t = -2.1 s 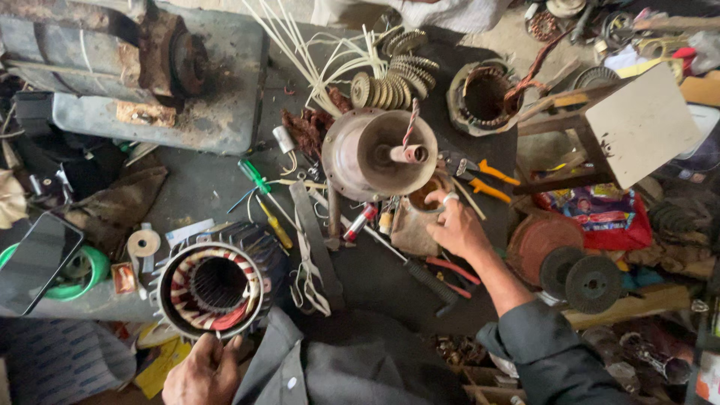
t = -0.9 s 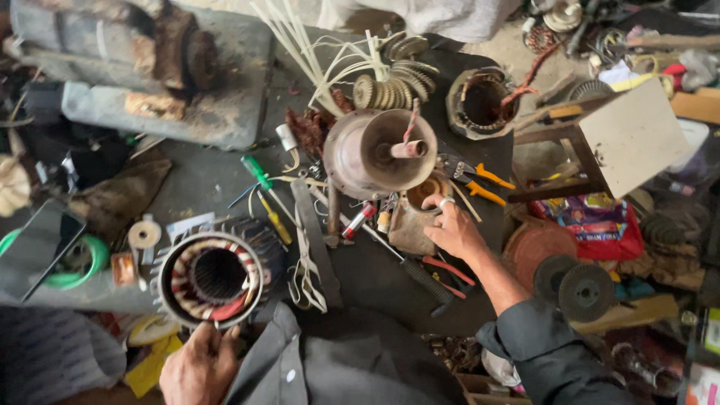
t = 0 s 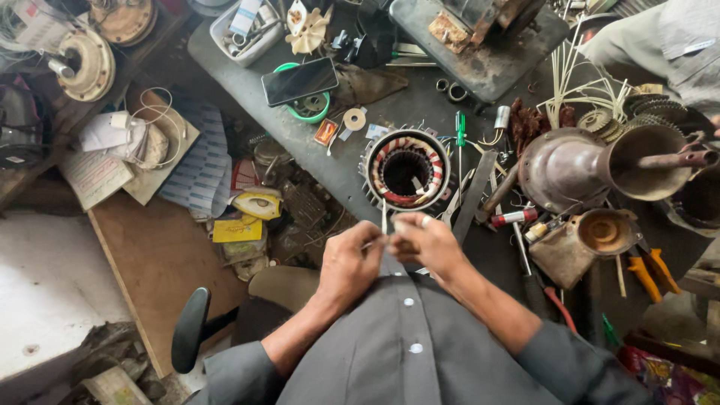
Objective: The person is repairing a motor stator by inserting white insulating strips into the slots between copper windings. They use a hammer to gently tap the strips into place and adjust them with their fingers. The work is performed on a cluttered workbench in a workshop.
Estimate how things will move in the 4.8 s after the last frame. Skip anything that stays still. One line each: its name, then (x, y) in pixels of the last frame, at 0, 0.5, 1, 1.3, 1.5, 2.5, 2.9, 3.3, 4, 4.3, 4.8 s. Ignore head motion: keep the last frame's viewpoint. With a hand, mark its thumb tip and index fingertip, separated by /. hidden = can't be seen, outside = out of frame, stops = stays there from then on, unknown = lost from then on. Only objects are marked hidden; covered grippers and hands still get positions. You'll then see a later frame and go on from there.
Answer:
long white cotton binding tape: (385, 223) (398, 220) (393, 251) (394, 245) (376, 234) (383, 222) (391, 232) (407, 242) (377, 233) stops
left hand: (384, 238)/(382, 236) (371, 206)/(376, 209) (378, 212)/(380, 225) (373, 211)/(375, 221) (372, 205)/(373, 218) (374, 207)/(381, 216) (386, 205)/(387, 209) (388, 206)/(387, 202) (374, 207)/(374, 209) (373, 210)/(377, 215) (374, 219)/(383, 227)
right hand: (401, 227)/(396, 221) (405, 214)/(403, 206) (391, 244)/(388, 241) (387, 234)/(386, 231) (393, 232)/(389, 237) (376, 236)/(377, 233) (385, 232)/(387, 229) (412, 246)/(410, 239) (400, 233)/(400, 237) (380, 199)/(382, 188) (386, 200)/(385, 201)

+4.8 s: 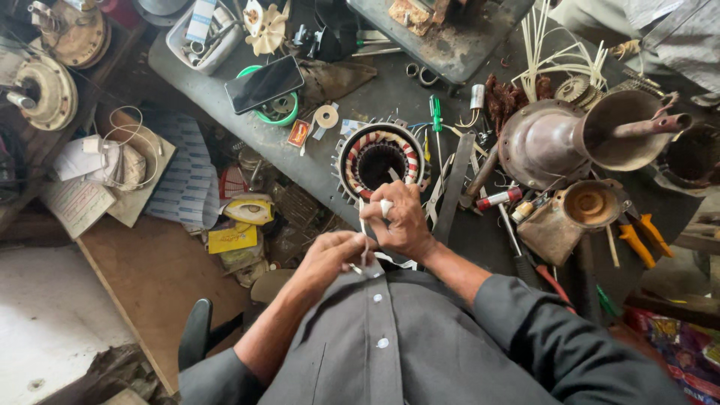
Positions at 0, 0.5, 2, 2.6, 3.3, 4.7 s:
long white cotton binding tape: (366, 245) (358, 229) (360, 219) (362, 205) (352, 205) (377, 208)
left hand: (357, 236)/(368, 242) (352, 214)/(358, 220) (358, 219)/(355, 222) (352, 204)/(359, 194) (349, 202)/(350, 195) outside
right hand: (367, 216)/(366, 218) (365, 227)/(363, 227) (363, 216)/(362, 213) (364, 203)/(365, 204) (360, 209)/(359, 203) (371, 204)/(373, 201)

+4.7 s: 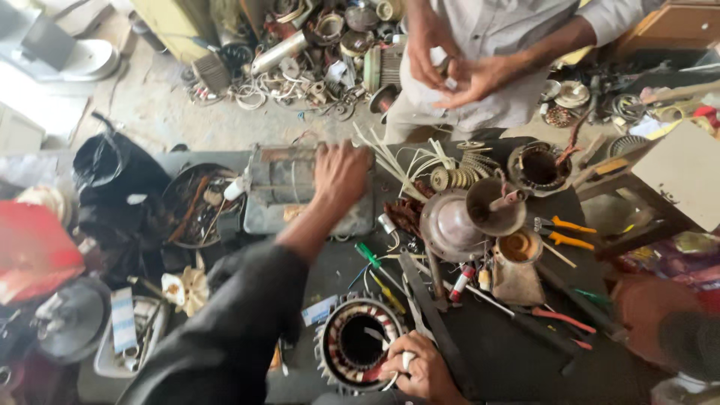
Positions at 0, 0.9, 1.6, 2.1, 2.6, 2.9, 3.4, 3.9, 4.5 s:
motor stator with finned housing: (360, 342) (360, 342) (360, 342) (360, 342) (360, 342) (360, 342) (360, 342) (348, 329) (352, 340)
long white cotton binding tape: (393, 377) (380, 370) (377, 369) hidden hidden hidden (379, 390) (383, 366) (385, 372)
round brass pump impeller: hidden (413, 177) (412, 178) (385, 188) (360, 198) (346, 204) stops
left hand: (359, 165)/(362, 156) (395, 177)/(410, 157) (401, 175)/(412, 160) (414, 190)/(413, 175) (402, 193)/(383, 167) (408, 256)/(397, 216) (359, 388)/(352, 367) (367, 363)/(365, 355) (377, 366)/(371, 365)
right hand: (386, 377)/(385, 373) (383, 370)/(391, 375) (384, 374)/(391, 378) (363, 359)/(367, 355) unknown

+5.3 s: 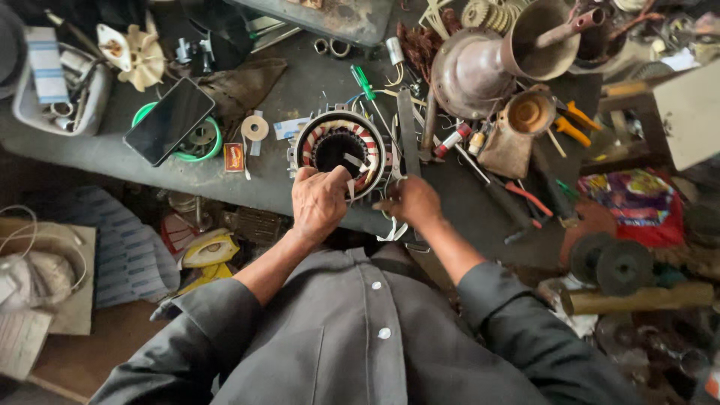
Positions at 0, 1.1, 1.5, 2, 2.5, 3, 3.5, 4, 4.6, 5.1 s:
motor stator with finned housing: (340, 154) (349, 172) (356, 185) (351, 187) (338, 193) (329, 164) (329, 136) (325, 126) (321, 127) (325, 136)
long white cotton binding tape: (393, 228) (410, 243) (408, 236) (361, 200) (384, 244) (376, 213) (356, 193) (350, 189) (351, 190) (385, 195)
left hand: (339, 178)/(345, 181) (338, 184)/(342, 179) (358, 205)/(369, 193) (354, 198)/(359, 195) (351, 205)/(354, 204) (348, 208)/(353, 198) (366, 217)/(368, 198) (364, 215)/(366, 195) (363, 212)/(364, 193) (347, 210)/(351, 198)
right hand: (384, 203)/(394, 194) (430, 208)/(432, 201) (391, 181)/(386, 175) (348, 178)/(345, 173) (373, 188)/(364, 177) (373, 175)/(366, 170) (363, 153)/(351, 146) (369, 152)/(348, 148) (370, 166)/(354, 164) (357, 166)/(345, 170)

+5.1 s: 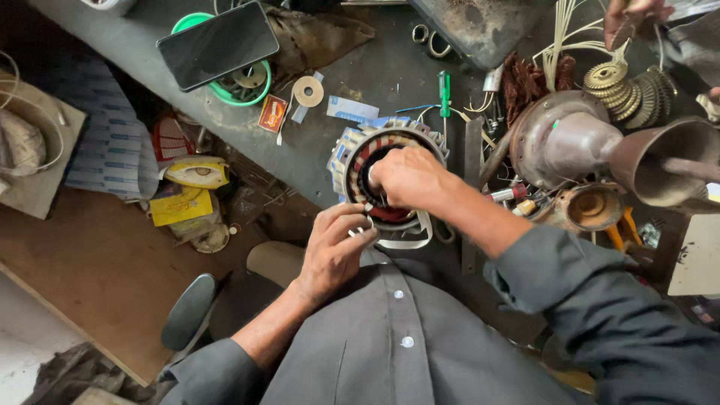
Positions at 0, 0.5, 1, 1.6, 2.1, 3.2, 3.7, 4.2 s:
motor stator with finned housing: (389, 174) (387, 176) (383, 186) (384, 181) (397, 183) (397, 202) (395, 210) (402, 177)
long white cotton binding tape: (411, 241) (406, 228) (402, 234) (397, 225) (403, 210) (380, 246) (386, 248) (454, 283)
left hand: (365, 241)/(376, 233) (366, 238)/(372, 232) (361, 242)/(371, 238) (358, 246)/(372, 242) (368, 245)/(372, 242) (354, 259)/(371, 257) (359, 255)/(368, 255) (370, 217)/(369, 208)
right hand: (395, 191)/(379, 188) (398, 191)/(390, 188) (390, 201)/(373, 196) (408, 229)/(406, 209) (405, 214)/(440, 207) (437, 265)/(433, 268) (402, 281)/(413, 270) (598, 337)/(538, 305)

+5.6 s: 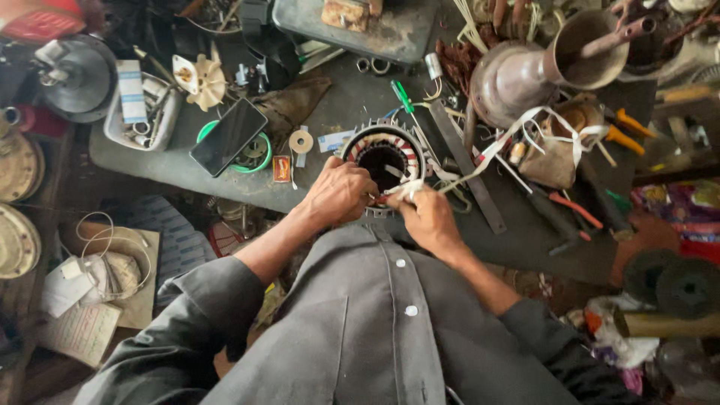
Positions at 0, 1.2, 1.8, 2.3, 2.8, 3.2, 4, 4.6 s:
long white cotton binding tape: (461, 178) (469, 164) (475, 161) (465, 174) (457, 187) (462, 189) (486, 199) (495, 187)
left hand: (367, 192)/(373, 191) (380, 198)/(383, 195) (386, 197)/(387, 195) (386, 194)/(386, 191) (381, 193)/(384, 190) (382, 192)/(385, 190) (423, 161)/(402, 124) (395, 219)/(372, 191)
right hand: (393, 197)/(399, 196) (414, 196)/(426, 196) (408, 199)/(424, 193) (421, 235)/(421, 220) (417, 222)/(416, 211) (420, 216)/(422, 224) (411, 223)/(412, 232) (415, 212)/(413, 220)

